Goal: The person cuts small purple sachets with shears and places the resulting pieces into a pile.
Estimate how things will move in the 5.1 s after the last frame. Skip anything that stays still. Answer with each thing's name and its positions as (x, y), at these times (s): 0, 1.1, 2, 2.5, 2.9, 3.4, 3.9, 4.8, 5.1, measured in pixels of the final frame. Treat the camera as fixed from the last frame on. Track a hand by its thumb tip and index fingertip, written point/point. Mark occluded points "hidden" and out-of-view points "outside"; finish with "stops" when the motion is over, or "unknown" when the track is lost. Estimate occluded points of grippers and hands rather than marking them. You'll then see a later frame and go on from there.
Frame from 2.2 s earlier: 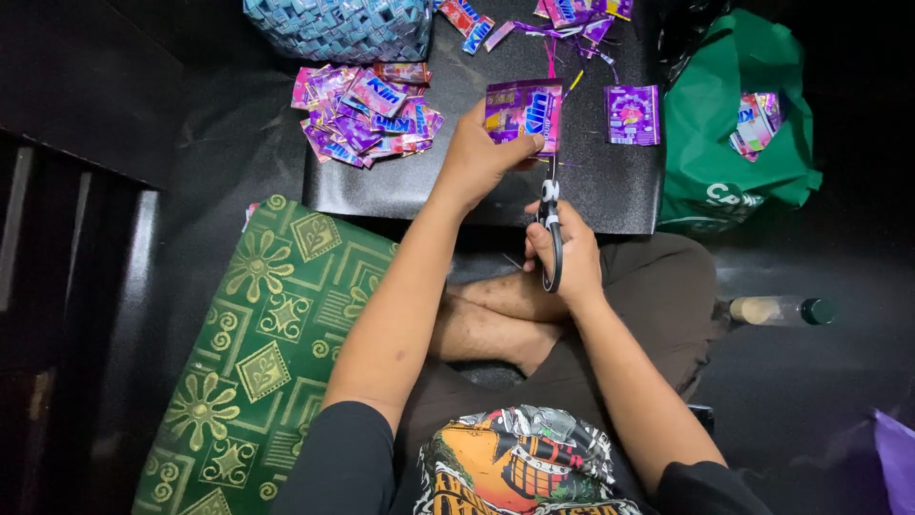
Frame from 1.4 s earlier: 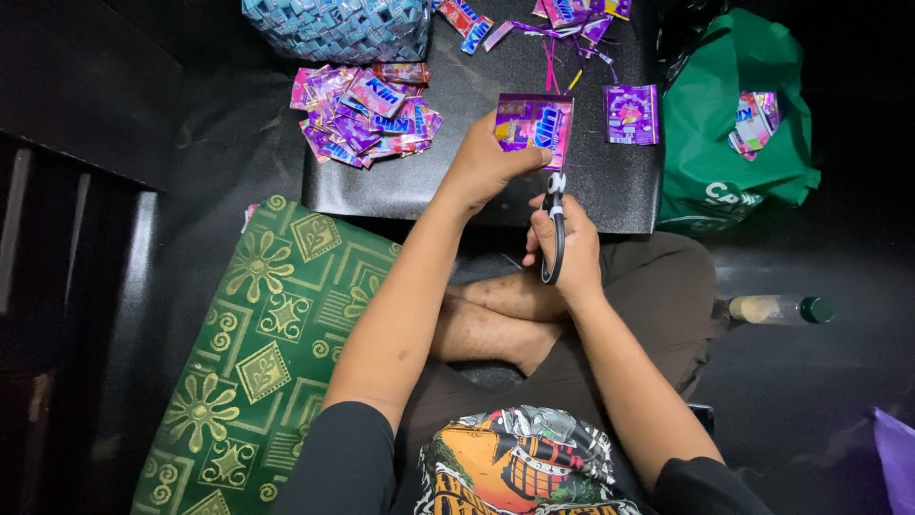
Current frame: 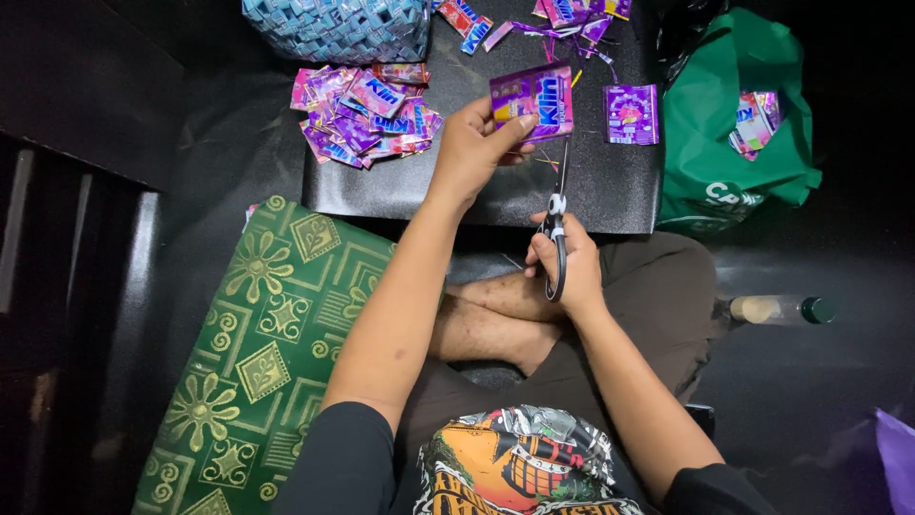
purple Klin sachet: (532, 103) (511, 113) (513, 127) (513, 128) (513, 129) (512, 129) (519, 134) (527, 142) (525, 141)
left hand: (530, 119)/(522, 109) (529, 122)/(503, 96) (530, 137)/(508, 104) (529, 138)/(510, 106) (529, 138)/(510, 105) (530, 139)/(510, 106) (534, 145)/(512, 105) (543, 157)/(524, 117) (543, 156)/(521, 115)

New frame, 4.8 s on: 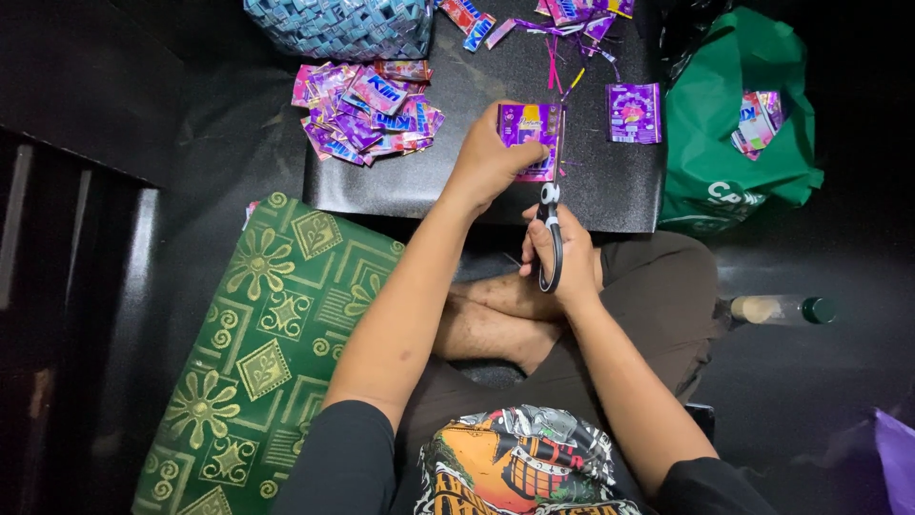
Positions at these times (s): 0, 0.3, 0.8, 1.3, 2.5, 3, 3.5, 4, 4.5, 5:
black and white shears: (550, 196) (549, 195) (551, 192) (574, 186) (630, 161) (627, 156) (547, 196) stops
purple Klin sachet: (529, 140) (527, 139) (531, 144) (530, 141) (575, 155) (570, 147) (526, 103) stops
left hand: (545, 156)/(527, 115) (545, 154)/(524, 113) (546, 158)/(531, 120) (537, 155)/(525, 119) (574, 169)/(557, 164) (581, 177)/(572, 141) (544, 127)/(525, 99) (549, 128)/(535, 110) stops
right hand: (530, 219)/(523, 218) (529, 218)/(521, 217) (532, 210)/(523, 212) (553, 202)/(544, 205) (572, 187)/(597, 170) (568, 184)/(595, 163) (525, 227)/(525, 212) (528, 222)/(528, 208) stops

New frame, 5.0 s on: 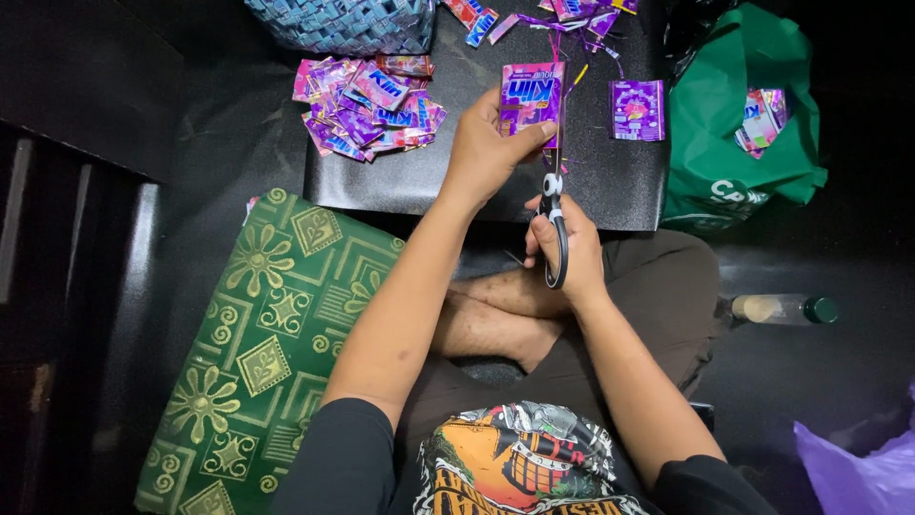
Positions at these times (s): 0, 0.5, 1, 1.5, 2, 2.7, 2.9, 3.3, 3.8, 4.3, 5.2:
black and white shears: (553, 187) (559, 184) (559, 183) (563, 181) (564, 181) (592, 182) (588, 192) (551, 203) (549, 192) stops
purple Klin sachet: (532, 103) (540, 112) (541, 114) (543, 121) (542, 126) (551, 132) (554, 118) stops
left hand: (552, 126)/(537, 103) (560, 138)/(545, 113) (560, 141)/(546, 113) (562, 153)/(547, 121) (562, 162)/(546, 129) (544, 151)/(547, 127) (540, 136)/(535, 105) (545, 120)/(533, 109) stops
right hand: (534, 214)/(530, 211) (539, 209)/(534, 206) (539, 208)/(535, 207) (540, 202)/(535, 204) (541, 199)/(534, 204) (565, 204)/(565, 198) (569, 221)/(560, 203) (533, 235)/(526, 219) (529, 221)/(528, 212) stops

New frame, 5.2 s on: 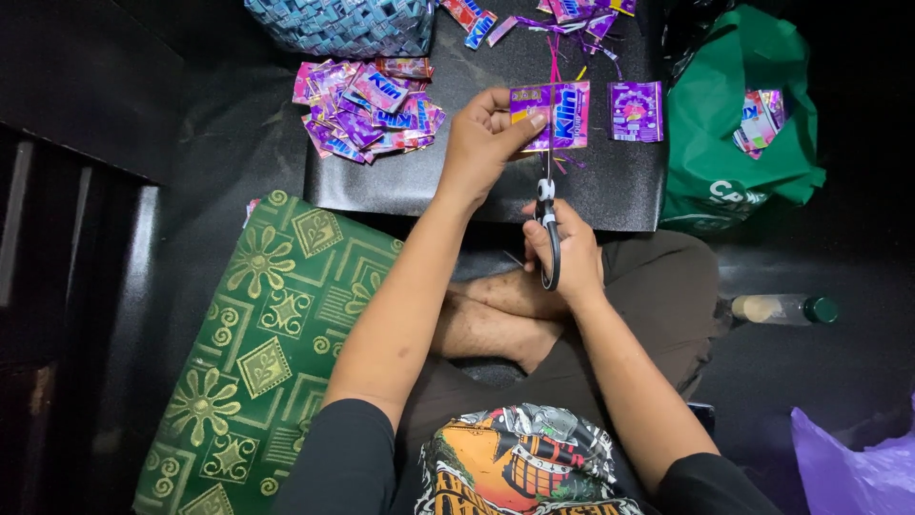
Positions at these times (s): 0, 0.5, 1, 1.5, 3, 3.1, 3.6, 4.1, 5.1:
black and white shears: (546, 192) (551, 186) (548, 180) (549, 182) (602, 160) (608, 152) (549, 156) (473, 136) (478, 139)
purple Klin sachet: (550, 116) (554, 124) (550, 127) (548, 130) (360, 83) (367, 79) (399, 85) stops
folded red wrapper: (406, 67) (406, 67) (406, 67) (406, 67) (406, 67) (415, 63) (448, 60) stops
thin purple sachet trimmings: (563, 163) (563, 163) (563, 163) (563, 163) (563, 163) (563, 163) (544, 147) (533, 137) (587, 37)
left hand: (543, 120)/(529, 109) (547, 127)/(531, 115) (543, 129)/(530, 115) (547, 132)/(532, 118) (378, 78)/(331, 48) (385, 70)/(339, 49) (560, 128)/(554, 114) (481, 124)/(497, 117) (487, 127)/(505, 123)
right hand: (525, 218)/(526, 216) (530, 211)/(527, 207) (531, 202)/(526, 203) (529, 206)/(526, 209) (569, 197)/(606, 178) (575, 187)/(610, 174) (534, 182)/(557, 155) (555, 136)/(537, 144) (570, 153)/(584, 129)

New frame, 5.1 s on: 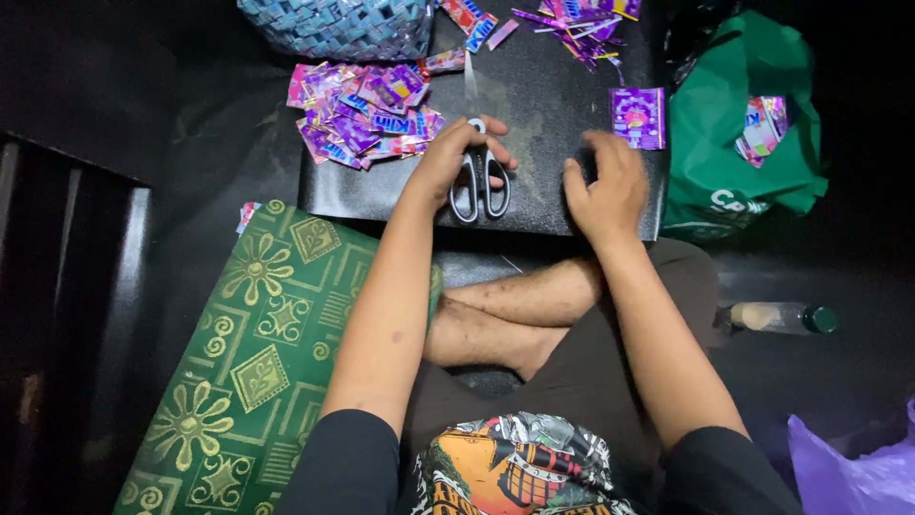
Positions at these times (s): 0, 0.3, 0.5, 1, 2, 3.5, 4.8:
black and white shears: (476, 146) (480, 148) (481, 153) (471, 151) (485, 163) (564, 202) (566, 201)
purple Klin sachet: (638, 117) (597, 134) (538, 166) (535, 210) (513, 101) (540, 107) (543, 112)
left hand: (485, 134)/(504, 129) (492, 131)/(510, 135) (496, 123)/(513, 137) (476, 111)/(499, 129) (499, 107)/(483, 124) (562, 142)/(536, 118) (567, 147)/(541, 126)
right hand: (570, 161)/(584, 136) (567, 176)/(599, 145) (502, 234)/(533, 177) (539, 238)/(539, 227) (494, 184)/(504, 164) (543, 247)/(544, 209) (546, 239)/(543, 216)

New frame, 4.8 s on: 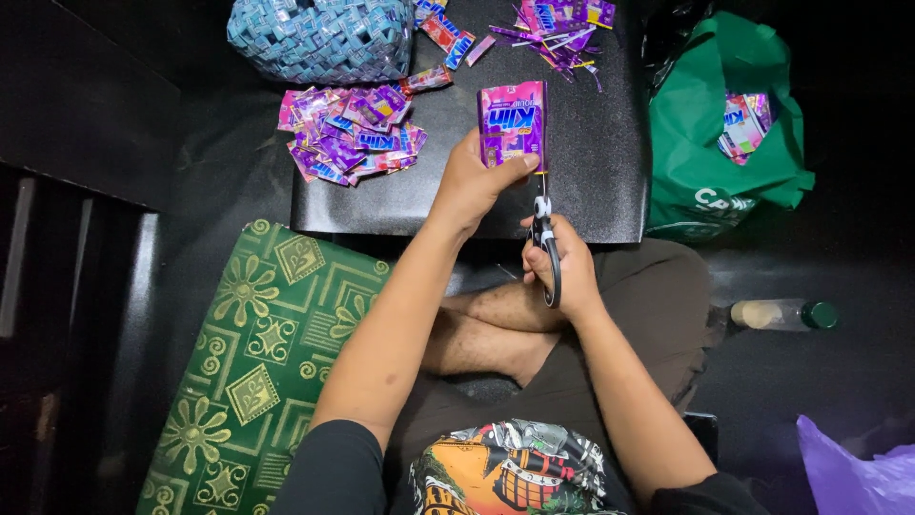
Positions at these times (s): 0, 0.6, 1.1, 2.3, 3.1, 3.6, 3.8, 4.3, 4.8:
black and white shears: (543, 210) (543, 212) (549, 208) (545, 206) (549, 207) (549, 206) (549, 206) (551, 203) (581, 206)
purple Klin sachet: (513, 126) (515, 130) (526, 140) (522, 146) (527, 157) stops
left hand: (541, 158)/(516, 138) (541, 162)/(519, 141) (547, 174)/(530, 152) (542, 182)/(533, 159) (542, 190)/(535, 172) (543, 190)/(537, 173) (543, 192)/(537, 172) (540, 196)/(536, 174) (542, 194)/(532, 165)
right hand: (524, 248)/(524, 225) (523, 246)/(522, 233) (529, 234)/(528, 227) (524, 233)/(525, 226) (528, 226)/(527, 225) (524, 227)/(526, 224) (524, 227)/(525, 224) (527, 222)/(530, 231) (562, 222)/(553, 224)

